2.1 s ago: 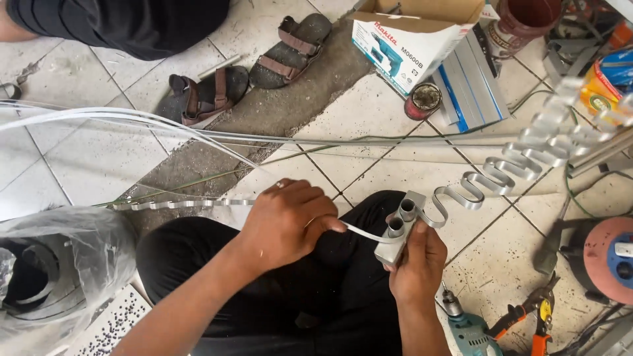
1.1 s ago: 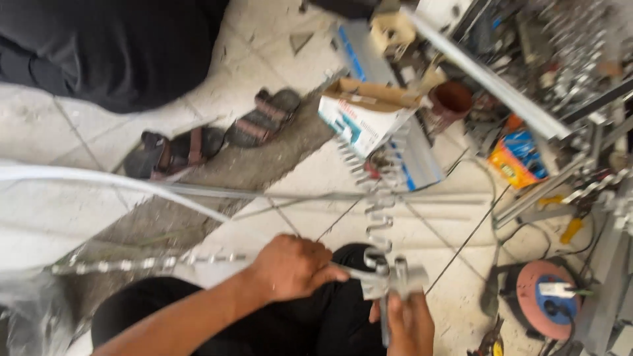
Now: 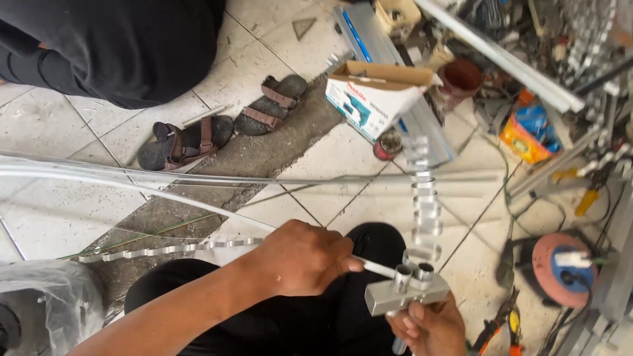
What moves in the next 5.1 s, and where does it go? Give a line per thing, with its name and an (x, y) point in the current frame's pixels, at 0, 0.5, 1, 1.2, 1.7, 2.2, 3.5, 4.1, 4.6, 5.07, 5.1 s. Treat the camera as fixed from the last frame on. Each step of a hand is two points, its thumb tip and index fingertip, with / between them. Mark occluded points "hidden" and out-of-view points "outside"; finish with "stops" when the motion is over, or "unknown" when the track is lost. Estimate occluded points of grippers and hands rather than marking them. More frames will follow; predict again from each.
metal bending jig with two round pegs: (408, 292) (422, 278) (400, 257) (373, 244) (354, 247) (362, 254) (371, 251) (378, 268) (387, 269) (404, 264) (405, 263)
long aluminium strip, partly bent into waves: (381, 269) (387, 259) (370, 246) (383, 238) (363, 237) (357, 253) (371, 268) (366, 267) (382, 246) (390, 243) (392, 243)
left hand: (357, 264)/(334, 261) (323, 255)/(329, 255) (324, 292)/(332, 279) (359, 317)/(358, 308) (364, 294)/(369, 264) (339, 301)/(335, 296) (362, 312)/(342, 331) (353, 247)/(333, 233) (369, 247)/(352, 233) (381, 242)/(359, 236) (381, 242)/(360, 236)
right hand: (416, 308)/(408, 274) (429, 291)/(422, 275) (395, 270)/(402, 254) (361, 254)/(375, 236) (344, 257)/(358, 236) (375, 247)/(368, 243) (386, 257)/(379, 242) (394, 256)/(366, 261) (398, 255)/(366, 268) (440, 276)/(411, 255) (430, 275)/(412, 253)

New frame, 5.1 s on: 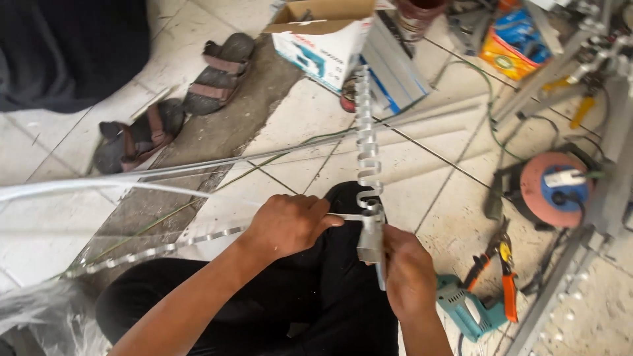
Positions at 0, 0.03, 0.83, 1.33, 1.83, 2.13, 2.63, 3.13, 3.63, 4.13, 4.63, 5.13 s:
metal bending jig with two round pegs: (372, 235) (372, 234) (368, 233) (306, 222) (299, 215) (324, 206) (329, 217) (349, 212) (328, 258) (363, 231) (344, 260) (357, 266)
long aluminium strip, partly bent into waves: (351, 217) (353, 217) (335, 226) (296, 243) (300, 233) (291, 245) (301, 247) (320, 243) (304, 252) (338, 227) (321, 246) (319, 247)
left hand: (340, 218)/(316, 214) (340, 218)/(318, 214) (278, 257)/(276, 249) (324, 315)/(321, 306) (344, 299)/(335, 295) (282, 306)/(273, 315) (285, 302)/(272, 316) (282, 277)/(268, 287) (288, 223)/(278, 217) (302, 216)/(285, 216) (303, 245)/(278, 252) (276, 246)/(264, 250)
right hand: (409, 245)/(381, 223) (397, 246)/(382, 221) (370, 248)/(369, 231) (300, 235)/(315, 219) (290, 231)/(304, 213) (332, 219)/(335, 224) (323, 232)/(323, 209) (360, 217)/(343, 214) (339, 239)/(318, 262) (376, 240)/(355, 230) (354, 273)/(349, 254) (364, 285)/(369, 281)

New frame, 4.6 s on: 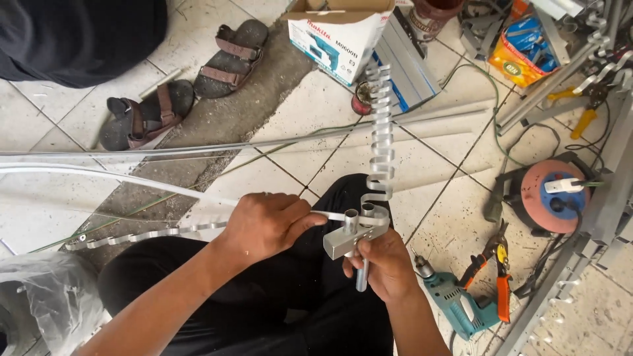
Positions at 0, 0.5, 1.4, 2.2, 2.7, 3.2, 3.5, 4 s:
metal bending jig with two round pegs: (356, 233) (370, 238) (313, 189) (370, 208) (369, 205) (364, 214) (363, 223) (378, 214)
long aluminium strip, partly bent into waves: (336, 217) (335, 217) (316, 198) (354, 220) (356, 224) (345, 231) (350, 223) (362, 210)
left hand: (319, 215)/(293, 221) (293, 214)/(279, 218) (341, 232)/(327, 226) (329, 248)/(321, 258) (334, 250)/(326, 262) (322, 241)/(299, 248) (337, 209)/(315, 199) (348, 207)/(324, 199)
right hand: (367, 245)/(361, 228) (377, 257)/(382, 253) (310, 208)/(318, 192) (382, 212)/(374, 202) (376, 217)/(362, 209) (382, 217)/(361, 219) (378, 208)/(347, 223) (389, 208)/(355, 218)

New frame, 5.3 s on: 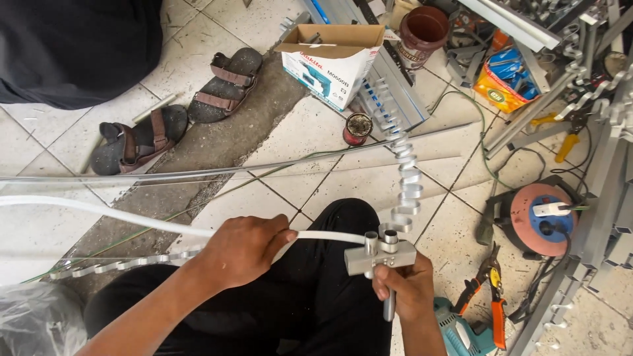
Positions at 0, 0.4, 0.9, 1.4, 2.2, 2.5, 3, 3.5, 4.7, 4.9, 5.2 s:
metal bending jig with two round pegs: (380, 256) (336, 219) (328, 217) (345, 218) (340, 226) (328, 263) (362, 243) (351, 259) (304, 219) (324, 213) (331, 221)
long aluminium strip, partly bent into waves: (348, 237) (340, 212) (342, 212) (324, 232) (318, 253) (309, 267) (340, 241) (337, 242) (306, 216) (296, 234) (314, 236)
left hand: (291, 234)/(280, 236) (310, 283)/(306, 276) (315, 273)/(304, 263) (300, 269)/(297, 265) (291, 276)/(284, 279) (288, 247)/(279, 245) (318, 240)/(299, 234) (327, 242)/(304, 242) (312, 293)/(298, 245) (279, 283)/(276, 280) (283, 292)/(280, 293)
right hand: (379, 267)/(379, 253) (327, 229)/(344, 216) (320, 232)/(336, 216) (372, 223)/(346, 214) (354, 227)/(337, 232) (343, 248)/(315, 263) (374, 252)/(352, 246) (359, 276)/(351, 255) (297, 235)/(310, 213) (328, 229)/(327, 220) (337, 224)/(341, 221)

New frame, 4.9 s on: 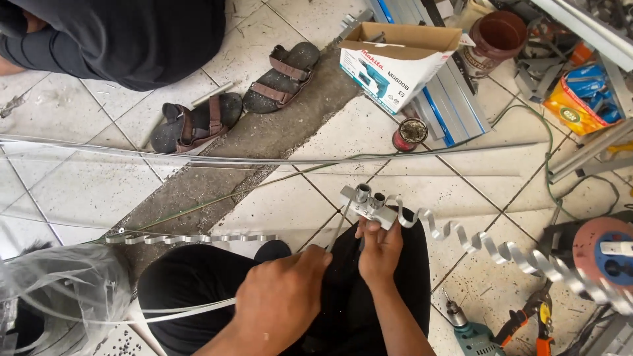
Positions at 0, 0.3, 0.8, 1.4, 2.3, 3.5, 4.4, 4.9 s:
metal bending jig with two round pegs: (368, 206) (373, 215) (380, 230) (364, 240) (378, 257) (410, 256) (352, 227) (358, 228)
long aluminium strip, partly bent into waves: (342, 222) (360, 225) (363, 242) (341, 260) (357, 250) (379, 236) (339, 250) (352, 246)
left hand: (320, 266)/(318, 263) (323, 275)/(321, 276) (329, 279)/(327, 283) (310, 273)/(299, 276) (334, 236)/(318, 229) (315, 254)/(305, 253) (332, 287)/(327, 263) (326, 290)/(336, 266)
right hand: (370, 222)/(370, 213) (379, 219)/(383, 217) (374, 246)/(375, 222) (382, 244)/(362, 250) (389, 269)/(371, 258) (412, 270)/(412, 251) (358, 239)/(359, 236) (364, 257)/(367, 224)

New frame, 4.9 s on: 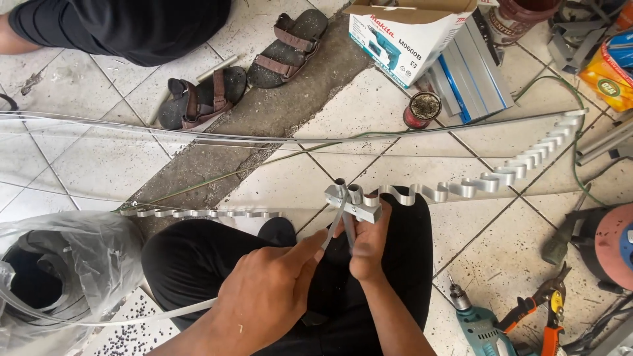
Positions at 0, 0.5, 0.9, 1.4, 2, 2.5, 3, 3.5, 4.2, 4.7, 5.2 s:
metal bending jig with two round pegs: (352, 202) (348, 198) (348, 232) (374, 218) (359, 231) (368, 228) (331, 197) (345, 188) (334, 195) (342, 218) (343, 241)
long aluminium strip, partly bent into waves: (338, 218) (330, 218) (335, 224) (360, 208) (344, 209) (333, 206) (327, 190) (306, 203) (316, 204) (322, 219) (331, 211)
left hand: (308, 260)/(321, 237) (308, 238)/(290, 243) (316, 205)/(303, 198) (336, 201)/(322, 195) (338, 207)/(312, 207) (301, 206)/(283, 211) (310, 258)/(311, 218) (286, 234)/(287, 227) (298, 228)/(301, 228) (295, 212)/(277, 211) (326, 213)/(314, 206)
right hand: (357, 231)/(362, 198) (369, 198)/(347, 202) (357, 217)/(328, 235) (391, 219)/(363, 220) (367, 246)/(359, 242) (370, 241)/(373, 229) (320, 205)/(339, 192) (346, 203)/(343, 189) (347, 198)/(339, 193) (361, 206)/(332, 214) (353, 222)/(317, 245)

